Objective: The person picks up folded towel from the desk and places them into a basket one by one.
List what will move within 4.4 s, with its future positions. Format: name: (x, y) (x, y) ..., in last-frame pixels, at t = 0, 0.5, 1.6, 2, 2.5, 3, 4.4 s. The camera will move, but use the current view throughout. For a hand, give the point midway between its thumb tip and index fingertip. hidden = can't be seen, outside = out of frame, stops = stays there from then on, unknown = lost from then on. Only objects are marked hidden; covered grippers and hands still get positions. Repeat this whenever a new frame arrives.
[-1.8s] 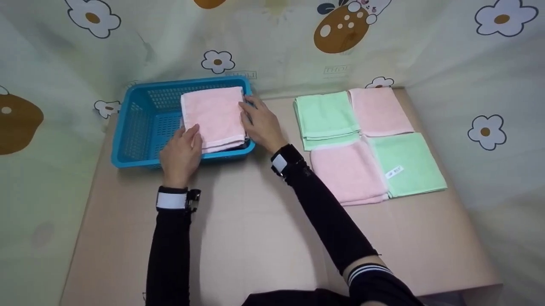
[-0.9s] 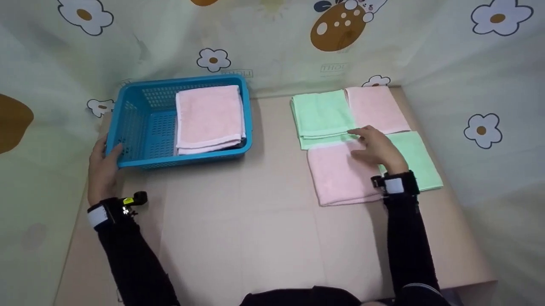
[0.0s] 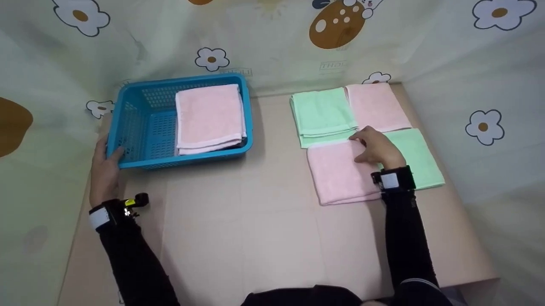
blue plastic basket: (180, 120) (212, 118) (249, 116) stops
folded pink towel: (343, 173) (338, 178) (300, 191) (293, 191) (289, 191) (288, 192) (267, 143)
left hand: (114, 141) (148, 135) (185, 134) (181, 155) (255, 194) (263, 195) (228, 140)
right hand: (350, 151) (344, 155) (304, 163) (296, 164) (296, 162) (295, 171) (290, 129)

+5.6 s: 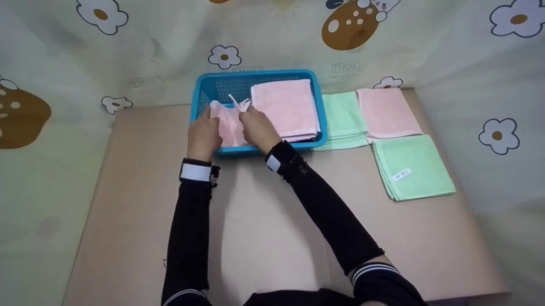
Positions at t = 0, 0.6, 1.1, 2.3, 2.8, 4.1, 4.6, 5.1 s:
folded green towel: (344, 120) (344, 120) (344, 120) (344, 120) (340, 122) (325, 189) (292, 193) (296, 193)
left hand: (217, 130) (221, 140) (222, 127) (210, 126) (209, 127) (208, 127) (209, 128) (216, 134)
right hand: (238, 130) (239, 137) (236, 127) (326, 97) (323, 122) (313, 188) (280, 193) (293, 181)

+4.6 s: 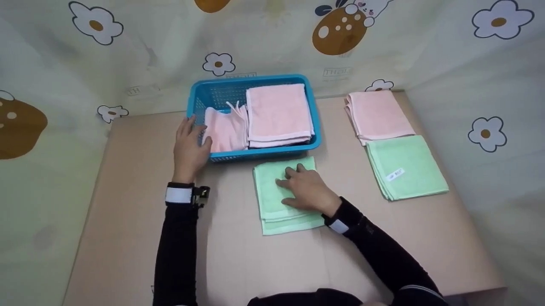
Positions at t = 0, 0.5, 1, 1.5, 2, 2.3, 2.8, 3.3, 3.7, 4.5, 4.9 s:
folded green towel: (288, 196) (291, 195) (291, 194) (293, 196) (296, 195) (294, 183) (284, 164) (253, 131) (227, 119) (222, 125) (223, 127)
left hand: (204, 134) (212, 139) (256, 194) (266, 197) (265, 198) (261, 191) (259, 166) (217, 135) (203, 121) (202, 133) (206, 136)
right hand: (276, 196) (289, 184) (311, 179) (306, 183) (316, 186) (318, 181) (303, 166) (277, 132) (253, 117) (233, 124) (238, 127)

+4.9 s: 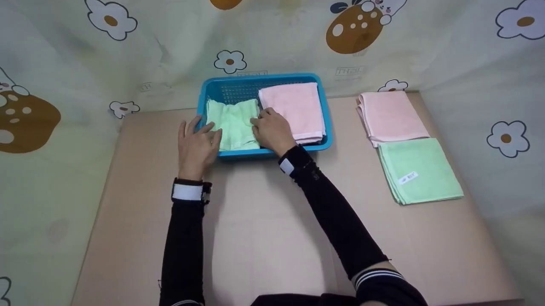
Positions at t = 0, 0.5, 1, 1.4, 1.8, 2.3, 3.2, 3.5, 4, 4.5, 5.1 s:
folded pink towel: (393, 116) (393, 116) (393, 116) (393, 116) (391, 117) (363, 120) (344, 134) (346, 159) (347, 184) (332, 191) (294, 194)
right hand: (248, 126) (247, 126) (277, 113) (391, 120) (387, 133) (358, 135) (338, 148) (345, 168) (349, 190) (332, 197) (294, 201)

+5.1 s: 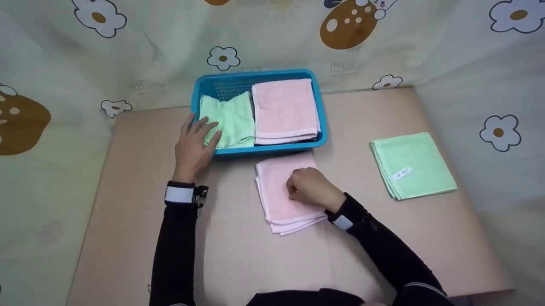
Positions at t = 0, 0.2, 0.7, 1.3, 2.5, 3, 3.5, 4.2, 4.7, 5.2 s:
folded pink towel: (290, 192) (290, 193) (295, 192) (296, 193) (300, 183) (292, 169) (263, 135) (229, 110) (223, 112) (226, 116)
left hand: (215, 129) (215, 129) (250, 185) (267, 196) (264, 190) (260, 175) (235, 135) (198, 115) (202, 120) (207, 128)
right hand: (290, 198) (290, 198) (307, 177) (306, 182) (320, 177) (311, 167) (282, 135) (249, 106) (240, 109) (244, 121)

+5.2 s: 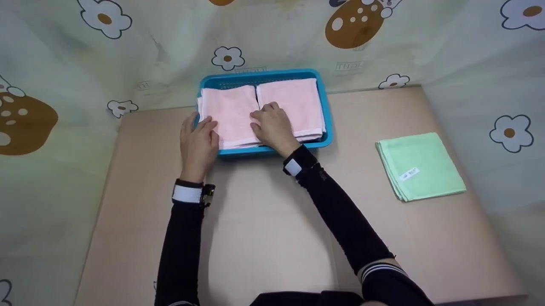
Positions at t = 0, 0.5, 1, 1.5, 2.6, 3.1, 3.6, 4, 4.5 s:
green towel with white label: (420, 167) (420, 167) (420, 167) (420, 167) (420, 167) (420, 167) (413, 166) (411, 167) (380, 167)
right hand: (248, 122) (249, 125) (251, 127) (249, 125) (275, 114) (370, 112) (423, 148) (424, 149) (392, 152)

